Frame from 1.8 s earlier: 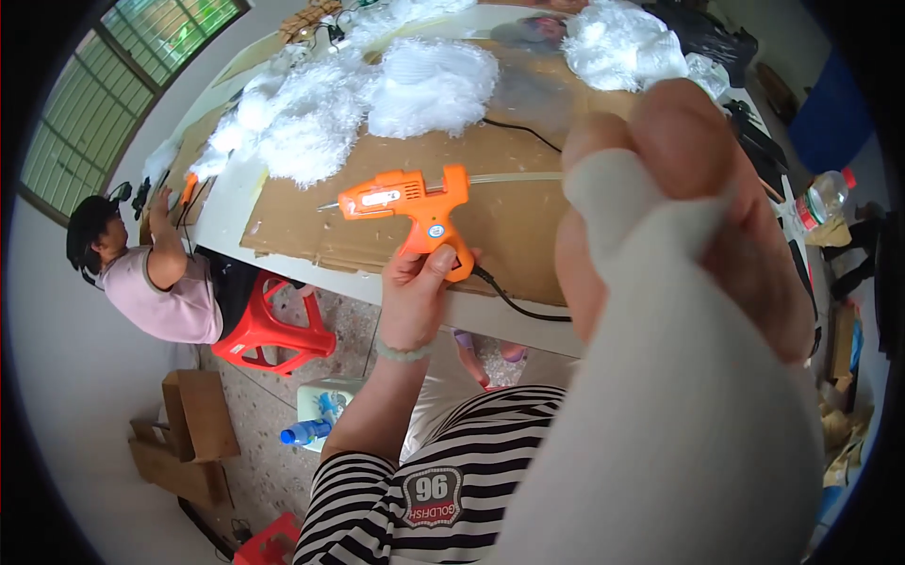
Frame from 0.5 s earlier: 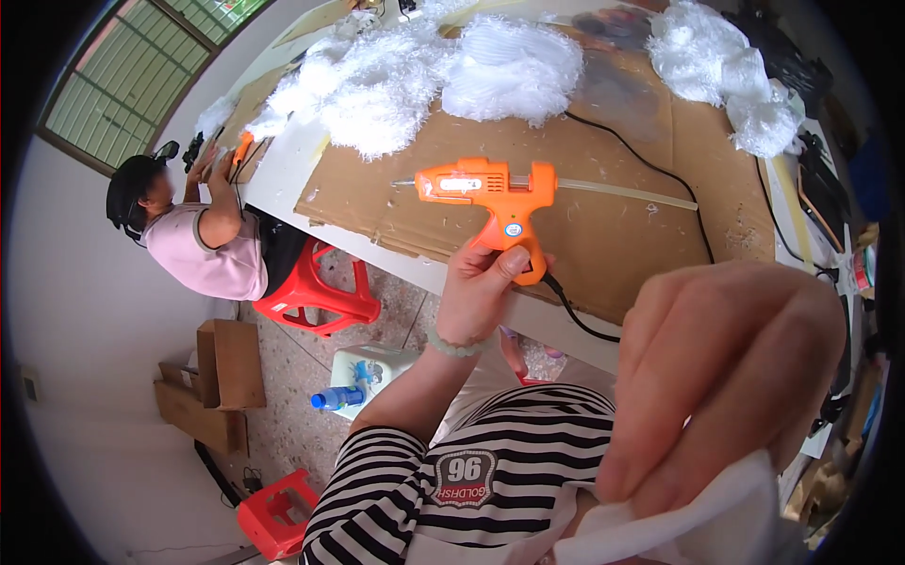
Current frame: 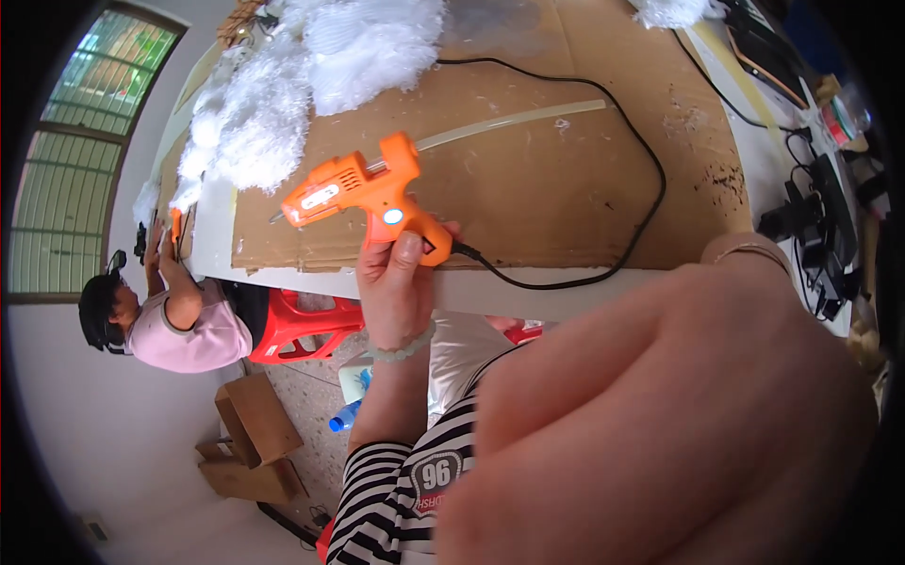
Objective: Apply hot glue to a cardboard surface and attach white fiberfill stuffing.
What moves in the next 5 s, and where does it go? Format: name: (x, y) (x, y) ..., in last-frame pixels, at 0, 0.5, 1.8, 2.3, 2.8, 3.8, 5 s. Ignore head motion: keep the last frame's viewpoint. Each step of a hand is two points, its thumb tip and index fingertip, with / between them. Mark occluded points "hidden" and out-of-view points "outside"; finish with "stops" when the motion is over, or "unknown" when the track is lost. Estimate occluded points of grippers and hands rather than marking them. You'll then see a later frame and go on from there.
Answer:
orange hot glue gun: (371, 191) (369, 201) (360, 204) (371, 197) (373, 191) (453, 154) (601, 55)
white tissue: hidden hidden hidden (634, 104) (764, 126) (758, 158) (758, 158)
left hand: (408, 236)/(409, 200) (411, 249)/(413, 220) (404, 248)/(405, 218) (418, 242)/(415, 213) (405, 234)/(412, 206) (505, 241)/(505, 204) (349, 42)/(346, 28)
right hand: outside outside outside (632, 111)/(581, 45) (776, 115)/(770, 97) (477, 233)/(455, 193) (580, 49)/(551, 70)

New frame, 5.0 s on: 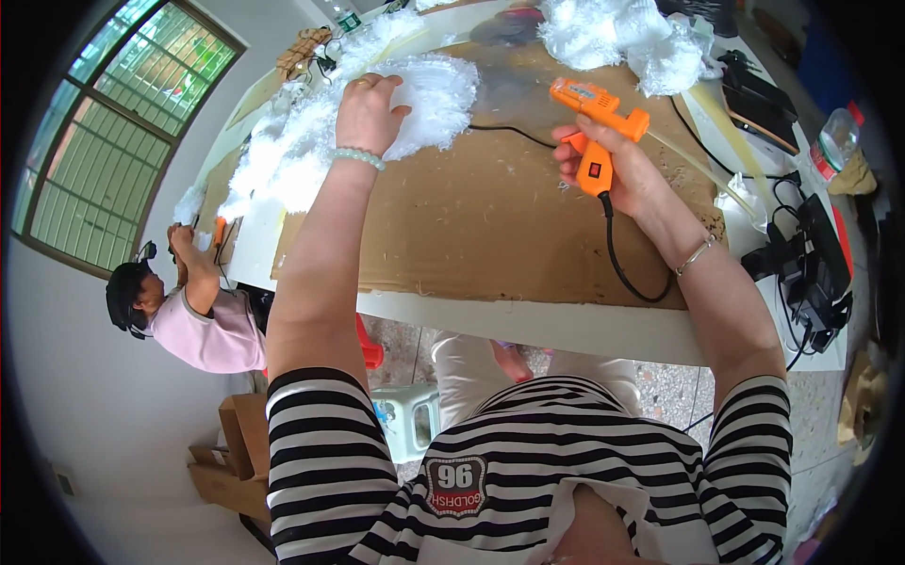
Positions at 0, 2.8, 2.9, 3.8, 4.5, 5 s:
orange hot glue gun: (600, 121) (554, 147) (559, 151) (601, 129) (611, 113) (612, 115)
white ribbed fabric cutout: (428, 96) (461, 225) (468, 227) (483, 221) stops
left hand: (400, 97)/(398, 84) (425, 217)/(417, 207) (433, 223)/(425, 215) (440, 192)/(435, 172) (533, 122)/(517, 109) (536, 121)/(526, 112)
right hand: (582, 117)/(560, 135) (548, 154)/(517, 165) (546, 152)/(514, 164) (578, 124)/(545, 133) (601, 110)/(585, 110) (599, 113)/(585, 113)

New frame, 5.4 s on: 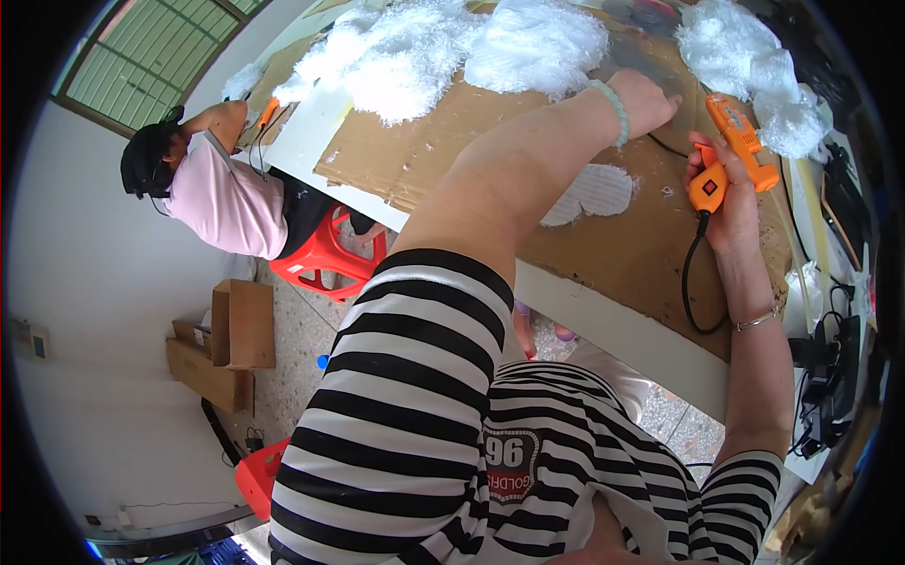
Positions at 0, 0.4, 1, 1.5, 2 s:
orange hot glue gun: (733, 144) (748, 155) (742, 153) stops
left hand: (655, 108)/(667, 103) (662, 118)/(657, 98) (651, 88)/(645, 62) (637, 45)/(636, 40) (615, 28)/(613, 23)

